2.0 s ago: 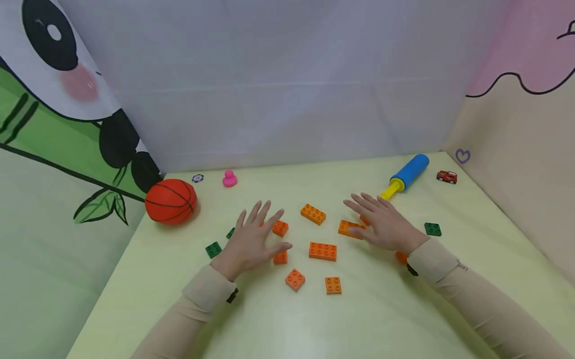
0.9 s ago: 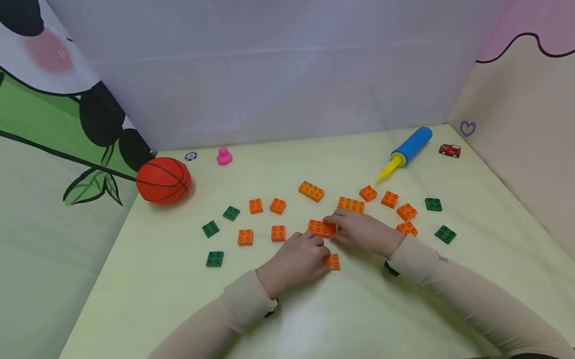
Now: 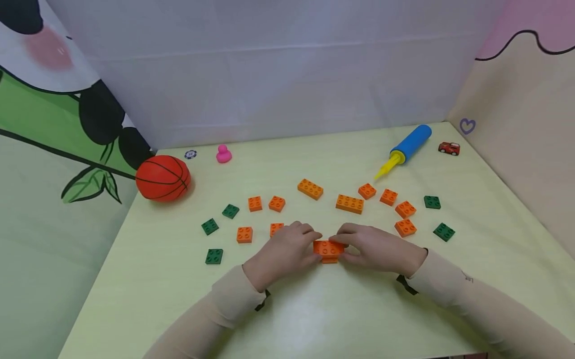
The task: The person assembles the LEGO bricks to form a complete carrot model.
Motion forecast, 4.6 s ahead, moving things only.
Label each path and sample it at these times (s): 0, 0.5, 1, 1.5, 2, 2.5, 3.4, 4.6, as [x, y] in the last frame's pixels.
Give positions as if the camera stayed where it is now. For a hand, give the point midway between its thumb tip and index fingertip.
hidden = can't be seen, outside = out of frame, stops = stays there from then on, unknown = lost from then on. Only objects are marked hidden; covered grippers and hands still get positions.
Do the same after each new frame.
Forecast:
long yellow-orange brick: [349, 203] [349, 203] [349, 203] [349, 204] [345, 205] [342, 232] stops
long yellow-orange brick: [310, 188] [310, 188] [310, 188] [310, 188] [310, 188] [310, 188] [310, 188] [310, 207]
left hand: [313, 247] [314, 253] [312, 254] [311, 248] [311, 241] [311, 241] [312, 241] [303, 210]
right hand: [327, 250] [328, 254] [327, 252] [338, 206] [334, 208] [328, 233] stops

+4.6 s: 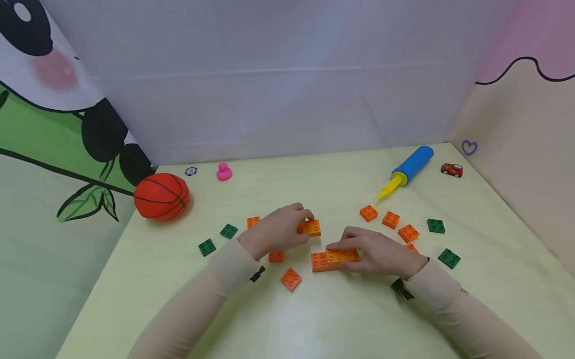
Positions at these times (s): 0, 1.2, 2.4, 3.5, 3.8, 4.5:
long yellow-orange brick: [309, 227] [315, 255] stops
small orange square brick: [411, 247] [411, 247] [406, 251] [351, 250] stops
left hand: [302, 230] [311, 258] stops

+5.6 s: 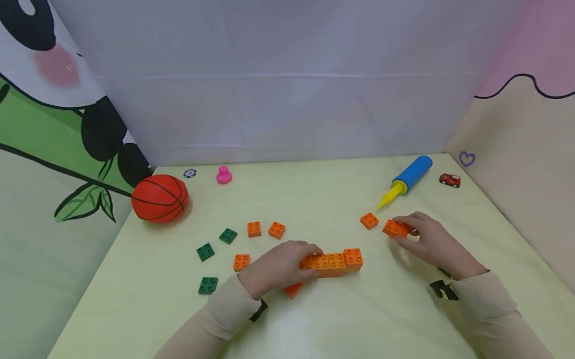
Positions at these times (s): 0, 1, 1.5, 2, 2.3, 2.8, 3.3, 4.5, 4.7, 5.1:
small orange square brick: [395, 228] [340, 256] stops
small orange square brick: [293, 290] [293, 290] [293, 290] [293, 290] [293, 290] [310, 256] [323, 255] stops
small orange square brick: hidden hidden hidden hidden [271, 260] hidden hidden [270, 263] [271, 264] [283, 258]
left hand: [312, 264] [314, 264] [310, 263] [291, 282] [288, 294] [309, 257] [319, 256] [275, 262] [268, 266] [280, 258]
right hand: [383, 230] [326, 258] stops

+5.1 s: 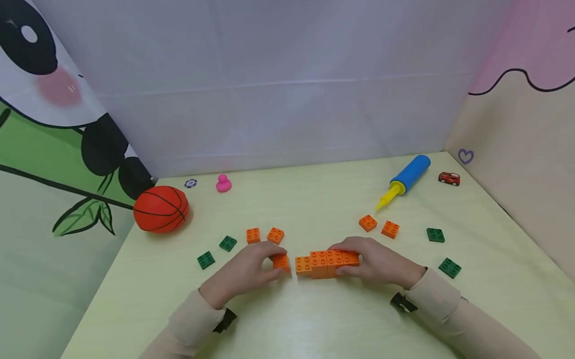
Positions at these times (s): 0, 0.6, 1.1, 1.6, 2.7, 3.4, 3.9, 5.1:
small orange square brick: [280, 262] [302, 259] [303, 260] stops
small orange square brick: [390, 229] [390, 229] [390, 229] [390, 229] [360, 234] [345, 255] stops
small orange square brick: [367, 223] [367, 223] [367, 223] [367, 223] [367, 223] [367, 223] [367, 223] [351, 234]
left hand: [278, 262] [300, 259] [302, 260] [304, 264] stops
right hand: [323, 261] [322, 261] [322, 261] [333, 247] [346, 234] [330, 256] [330, 256] [339, 235]

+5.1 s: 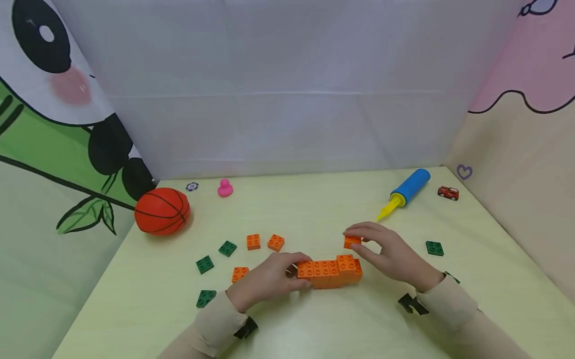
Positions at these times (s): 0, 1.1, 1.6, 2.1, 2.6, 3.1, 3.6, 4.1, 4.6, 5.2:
small orange square brick: [352, 241] [331, 266] [331, 264] stops
small orange square brick: [240, 273] [240, 273] [248, 271] [255, 269] [308, 263] [310, 260] stops
left hand: [305, 273] [306, 273] [266, 267] [257, 268] [308, 261] [310, 260] [311, 262] [311, 261] [309, 262] [276, 244]
right hand: [340, 242] [320, 267] [323, 266] [323, 266] [324, 265] [324, 266] [324, 266] [325, 263] [324, 263] [332, 266]

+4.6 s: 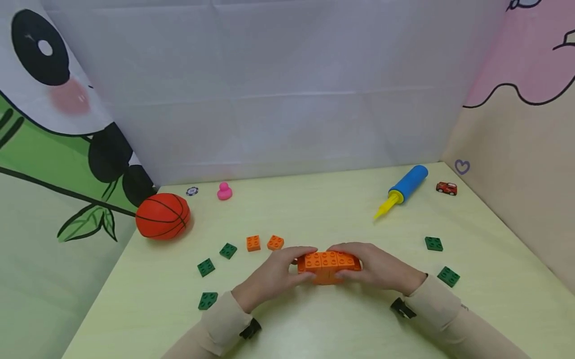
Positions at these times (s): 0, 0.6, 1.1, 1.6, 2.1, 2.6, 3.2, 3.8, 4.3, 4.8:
small orange square brick: [275, 242] [276, 244] [281, 246] [327, 252] [333, 253] stops
small orange square brick: [253, 243] [253, 243] [253, 243] [253, 243] [253, 243] [253, 243] [253, 243] [258, 246] [300, 242] [316, 252]
left hand: [309, 261] [276, 245] [281, 245] [325, 252] [330, 254] [331, 254] [262, 239] [255, 245] [298, 242] [315, 252]

